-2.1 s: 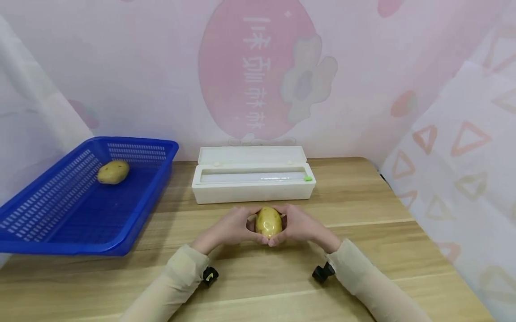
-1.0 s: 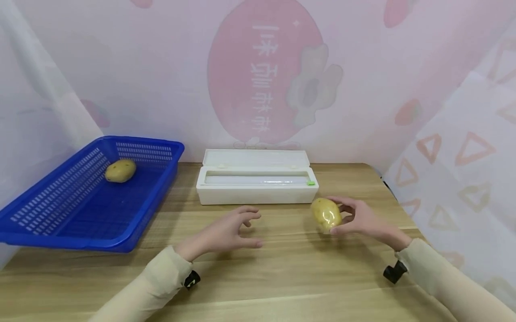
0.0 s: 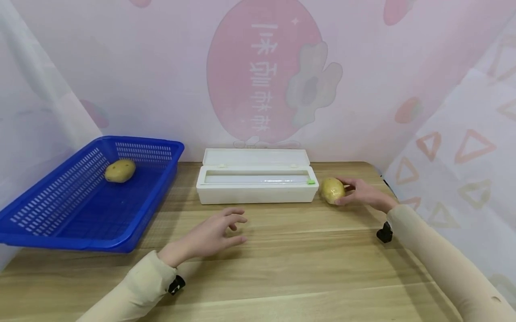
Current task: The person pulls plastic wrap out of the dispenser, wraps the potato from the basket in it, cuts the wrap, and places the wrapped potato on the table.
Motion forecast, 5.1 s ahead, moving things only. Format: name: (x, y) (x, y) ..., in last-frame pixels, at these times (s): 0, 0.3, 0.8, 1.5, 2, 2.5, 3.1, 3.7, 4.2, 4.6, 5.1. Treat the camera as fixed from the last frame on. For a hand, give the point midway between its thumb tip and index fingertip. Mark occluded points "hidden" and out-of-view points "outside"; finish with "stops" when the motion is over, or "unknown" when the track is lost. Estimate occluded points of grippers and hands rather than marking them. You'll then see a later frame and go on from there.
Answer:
left hand: (238, 228) (236, 222) (216, 188) (208, 181) (208, 183) (207, 180) stops
right hand: (325, 189) (327, 188) (308, 179) (292, 177) (296, 179) (292, 182) (292, 181) stops

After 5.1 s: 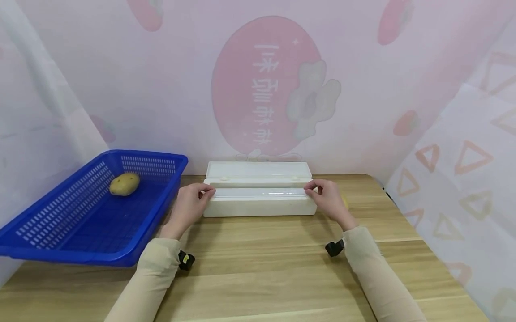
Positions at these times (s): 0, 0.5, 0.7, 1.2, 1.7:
clear plastic wrap sheet: (260, 191) (259, 188) (259, 186) (259, 177) (259, 170)
left hand: (206, 190) (204, 184) (203, 180) (201, 168) (197, 153)
right hand: (296, 189) (297, 185) (297, 182) (299, 171) (301, 157)

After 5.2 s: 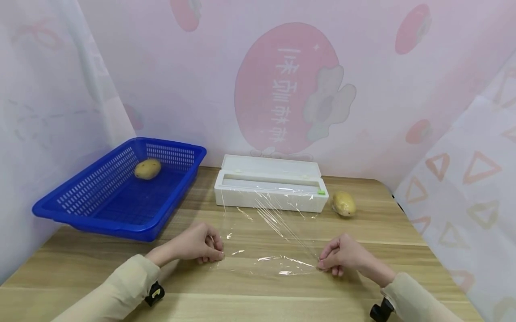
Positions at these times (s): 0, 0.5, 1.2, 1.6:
left hand: (212, 253) (210, 255) (213, 198) (177, 144)

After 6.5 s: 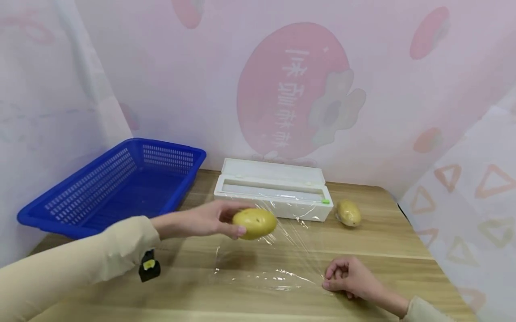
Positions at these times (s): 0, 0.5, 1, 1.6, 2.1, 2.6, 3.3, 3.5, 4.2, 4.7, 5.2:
yellow potato: hidden (275, 258) (274, 269) (273, 269) (273, 269) (273, 269) (273, 270) (271, 269) (277, 263) stops
clear plastic wrap sheet: hidden (273, 242) (273, 241) (274, 241) (275, 242) (275, 242) (276, 239) (275, 239) (276, 233) stops

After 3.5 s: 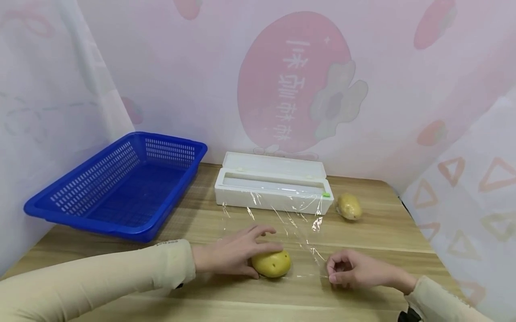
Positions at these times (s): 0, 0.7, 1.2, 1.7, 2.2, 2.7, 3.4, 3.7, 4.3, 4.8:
yellow potato: (271, 261) (276, 256) (276, 256) (275, 254) (275, 249) (278, 238) (274, 227) (274, 224) (273, 220) (271, 216)
clear plastic wrap sheet: (275, 232) (276, 226) (275, 228) (274, 224) (273, 220) (274, 213) stops
left hand: (262, 261) (267, 258) (265, 257) (264, 253) (263, 250) (268, 235) (262, 216) (261, 212) stops
right hand: (322, 279) (321, 261) (316, 251) (275, 254) (273, 249) (276, 236) (273, 229) (271, 225) (270, 221) (266, 217)

